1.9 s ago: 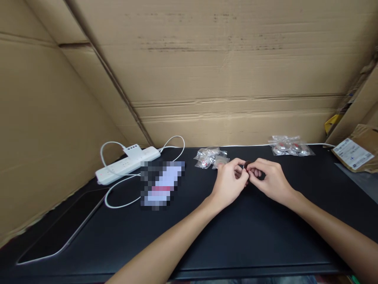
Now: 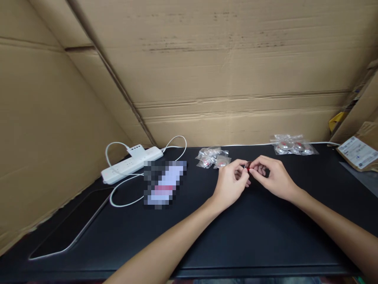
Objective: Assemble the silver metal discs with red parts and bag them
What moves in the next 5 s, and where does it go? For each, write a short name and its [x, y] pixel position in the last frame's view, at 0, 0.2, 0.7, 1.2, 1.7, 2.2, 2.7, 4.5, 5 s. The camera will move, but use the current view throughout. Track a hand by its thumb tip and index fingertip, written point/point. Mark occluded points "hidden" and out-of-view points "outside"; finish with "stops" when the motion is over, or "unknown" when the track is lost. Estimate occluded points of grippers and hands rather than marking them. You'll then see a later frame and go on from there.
silver disc with red part: [248, 168] [249, 166] [254, 160] [253, 158] [250, 160] [244, 166] [245, 163] [250, 161] [251, 162]
silver disc with red part: hidden hidden [241, 177] [245, 171] [246, 169] [241, 168] [245, 166] hidden hidden
left hand: [249, 170]/[251, 165] [247, 165]/[250, 161] [239, 168]/[239, 169] [244, 168]/[241, 168] [244, 168]/[250, 168] [238, 164]/[245, 167] [244, 164]/[249, 160] unknown
right hand: [253, 169]/[251, 171] [253, 163]/[252, 159] [256, 158]/[254, 161] [258, 156]/[252, 158] [257, 162]/[251, 153] [251, 173]/[239, 166] [254, 160]/[251, 153] [255, 158]/[257, 163] [255, 158]/[257, 164]

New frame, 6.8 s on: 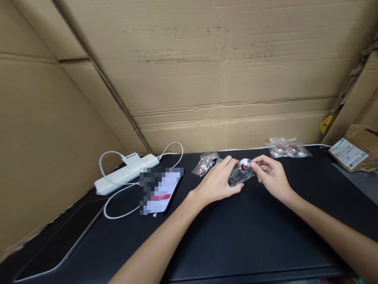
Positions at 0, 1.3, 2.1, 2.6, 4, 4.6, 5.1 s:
silver disc with red part: [245, 165] [242, 172] [239, 181] [244, 183] [244, 184] [244, 184] [247, 185]
small clear plastic bag: [240, 175] [243, 178] [241, 174] [243, 176] [244, 179] stops
left hand: [242, 185]/[241, 168] [249, 180]/[246, 172] [246, 169]/[234, 173] [248, 181]/[245, 173] [236, 164]/[239, 167] [242, 168]/[241, 164] [247, 175]/[246, 177]
right hand: [251, 164]/[252, 167] [246, 172]/[245, 173] [248, 170]/[249, 161] [245, 172]/[246, 173] [255, 166]/[251, 165] [245, 173]/[246, 173] [245, 175]/[247, 178]

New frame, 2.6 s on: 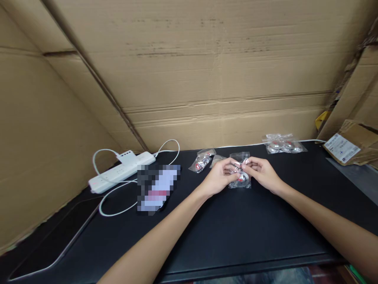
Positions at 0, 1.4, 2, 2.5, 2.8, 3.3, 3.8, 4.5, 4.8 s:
silver disc with red part: [241, 178] [240, 179] [241, 179] [243, 180] [243, 182] [240, 182] [239, 169] [271, 144] hidden
small clear plastic bag: [240, 171] [241, 174] [241, 175] [243, 176] [242, 179] [239, 178] [237, 166] [270, 141] [291, 141]
left hand: [244, 176]/[241, 168] [233, 159]/[235, 163] [238, 164]/[237, 159] [244, 170]/[242, 172] [242, 170]/[242, 172] [239, 170]/[239, 171] [235, 162]/[235, 162] [236, 162]/[235, 160] [238, 166]/[237, 167]
right hand: [242, 167]/[242, 168] [251, 161]/[247, 160] [242, 168]/[242, 169] [241, 170]/[243, 174] [243, 171]/[244, 174] [248, 170]/[243, 170] [241, 174]/[239, 171] [270, 144]/[274, 143] [289, 141]/[297, 138]

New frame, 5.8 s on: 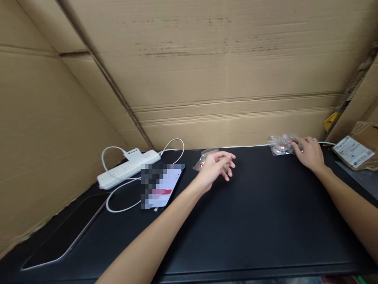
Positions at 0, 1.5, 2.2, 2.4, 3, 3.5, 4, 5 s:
small clear plastic bag: hidden [245, 171] [244, 177] [248, 176] [244, 175] [241, 176] [245, 166] [238, 161]
left hand: [234, 157]/[235, 158] [246, 176]/[245, 165] [240, 161]/[243, 177] [247, 170]/[248, 167] [241, 161]/[247, 170] [242, 160]/[247, 172] [254, 180]/[255, 166] [236, 158]/[236, 158]
right hand: [294, 143]/[295, 138] [247, 166]/[248, 170] [244, 171]/[244, 171] [249, 162]/[251, 173] [255, 165]/[249, 163] [249, 172]/[243, 167] [252, 165]/[255, 166] [253, 162]/[247, 162]

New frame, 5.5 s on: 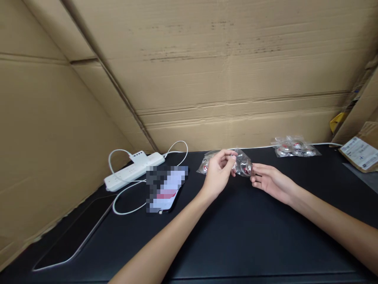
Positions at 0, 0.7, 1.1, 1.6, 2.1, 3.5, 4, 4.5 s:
small clear plastic bag: [242, 163] [219, 165] [225, 169] [216, 164] stops
silver disc with red part: [246, 167] [254, 166] [249, 169] [243, 175] [242, 182] [245, 176] [245, 173] [247, 172]
silver disc with red part: hidden [256, 170] [251, 172] [256, 168] [255, 181] stops
left hand: [238, 156]/[238, 156] [209, 156]/[211, 154] [229, 158]/[229, 158] [245, 171]/[245, 174] [242, 177]/[244, 179] [251, 177]/[253, 175] [256, 176]/[259, 169] [256, 177]/[256, 167]
right hand: [252, 168]/[249, 167] [254, 166]/[254, 166] [252, 169]/[251, 169] [253, 169]/[253, 170] [253, 187]/[252, 185] [250, 179]/[248, 182] [251, 175]/[249, 176] [251, 175]/[253, 180]

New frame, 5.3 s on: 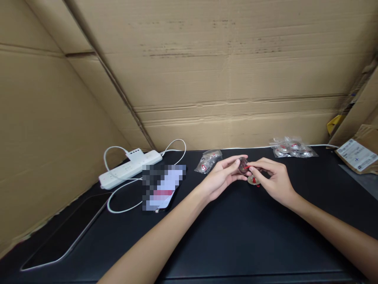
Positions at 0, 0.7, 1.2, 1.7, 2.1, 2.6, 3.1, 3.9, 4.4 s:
silver disc with red part: [243, 166] [246, 171] [247, 171] [247, 172] [247, 170] [245, 169] [246, 171] [246, 171] [237, 176]
left hand: [243, 161]/[249, 157] [248, 167]/[252, 161] [249, 170]/[252, 163] [249, 168]/[253, 165] [249, 166]/[254, 163] [246, 163]/[250, 159] [248, 166]/[251, 161] [249, 168]/[251, 163] [244, 180]/[242, 173]
right hand: [252, 169]/[246, 167] [251, 171]/[247, 173] [251, 174]/[247, 174] [252, 175]/[245, 177] [250, 173]/[246, 172] [251, 170]/[249, 168] [252, 172]/[250, 172] [249, 173]/[246, 171] [257, 176]/[257, 178]

